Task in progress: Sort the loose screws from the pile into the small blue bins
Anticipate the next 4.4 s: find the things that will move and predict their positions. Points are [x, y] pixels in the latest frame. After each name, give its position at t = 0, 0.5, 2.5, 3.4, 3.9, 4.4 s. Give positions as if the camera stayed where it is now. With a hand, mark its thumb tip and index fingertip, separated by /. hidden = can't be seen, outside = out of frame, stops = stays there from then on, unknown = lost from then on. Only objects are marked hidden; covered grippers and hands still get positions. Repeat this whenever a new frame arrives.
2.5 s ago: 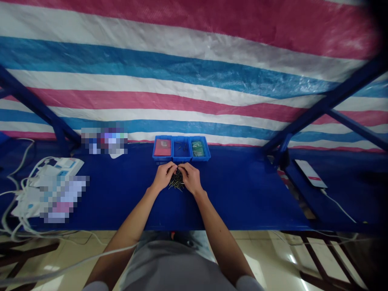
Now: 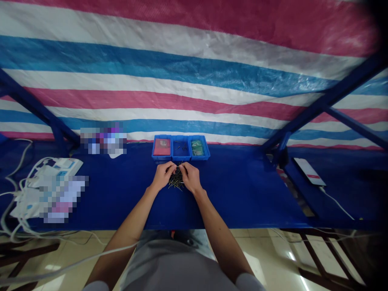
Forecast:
right hand: [181, 166]/[179, 170] [183, 164]/[180, 168] [163, 172]/[150, 180] [179, 166]/[175, 166] stops

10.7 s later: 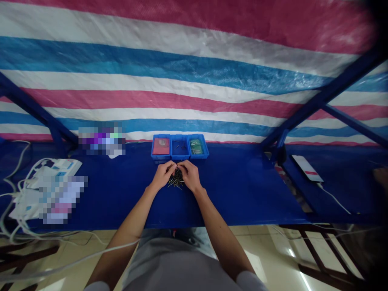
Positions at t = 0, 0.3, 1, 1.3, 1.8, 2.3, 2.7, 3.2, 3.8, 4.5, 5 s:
right hand: [180, 166]/[176, 166] [180, 166]/[175, 166] [180, 165]/[180, 172] [181, 163]/[183, 173] [180, 165]/[177, 165] [181, 164]/[180, 167] [182, 163]/[184, 172] [182, 165]/[178, 165] stops

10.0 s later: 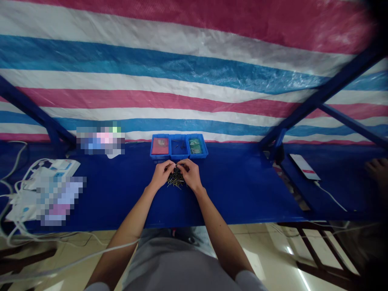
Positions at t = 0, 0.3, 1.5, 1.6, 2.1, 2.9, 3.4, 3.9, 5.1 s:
small dark screw: [176, 164] [176, 164] [178, 166] [178, 166] [177, 165] [182, 147] hidden hidden hidden
small dark screw: hidden hidden hidden hidden hidden hidden hidden [187, 185] [180, 154]
left hand: [175, 164]/[175, 169] [175, 165]/[174, 170] [176, 166]/[176, 170] [176, 166]/[176, 170] [175, 165]/[174, 170] [169, 160]/[170, 165] [171, 161]/[171, 164] [171, 162]/[171, 165] [168, 160]/[169, 161]
right hand: [179, 165]/[177, 165] [179, 165]/[177, 166] [180, 164]/[180, 171] [180, 163]/[182, 172] [180, 164]/[179, 170] [186, 149]/[185, 148] [190, 171]/[188, 173] [189, 185]/[190, 187] [183, 159]/[180, 158]

